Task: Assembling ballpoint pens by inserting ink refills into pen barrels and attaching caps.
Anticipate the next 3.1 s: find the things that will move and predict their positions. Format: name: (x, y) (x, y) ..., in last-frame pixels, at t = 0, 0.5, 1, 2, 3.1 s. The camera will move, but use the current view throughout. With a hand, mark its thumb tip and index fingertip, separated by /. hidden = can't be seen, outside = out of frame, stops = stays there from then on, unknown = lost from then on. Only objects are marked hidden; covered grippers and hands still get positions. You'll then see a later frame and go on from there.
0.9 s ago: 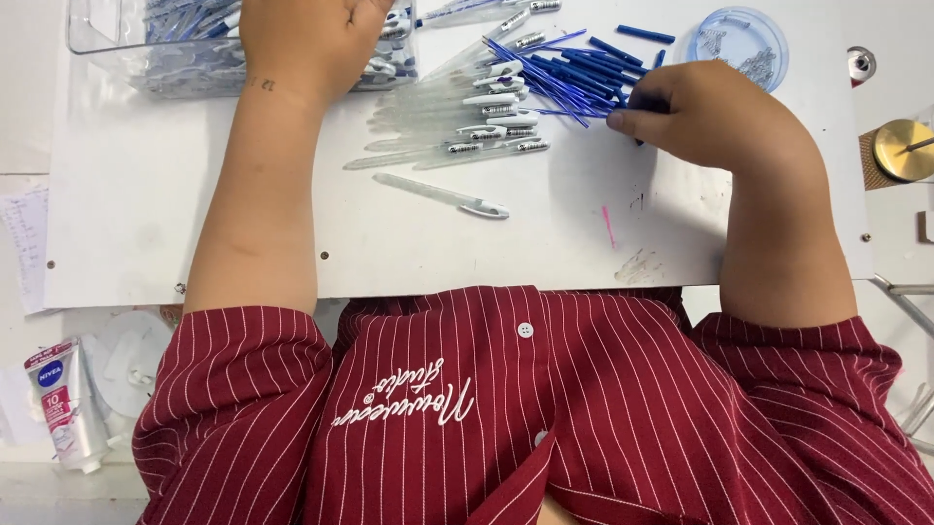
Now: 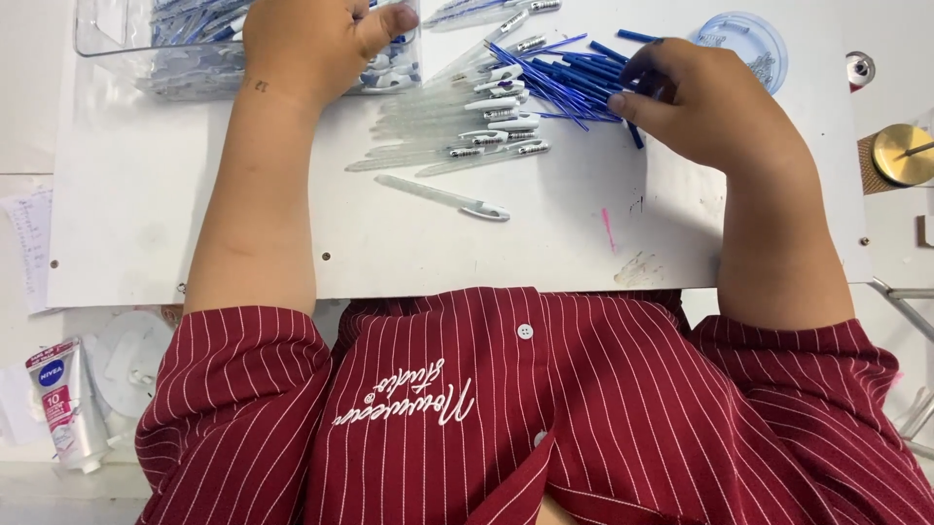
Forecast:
clear ballpoint pen with white cap: hidden hidden (535, 94) (505, 47) (505, 26)
left hand: (419, 8)/(332, 46) (546, 144)/(489, 111) (533, 111)/(521, 93) (471, 72)/(532, 47) (465, 51)/(512, 33)
right hand: (619, 102)/(630, 87) (552, 137)/(557, 98) (582, 97)/(576, 84) (646, 50)/(650, 69) (648, 40)/(644, 39)

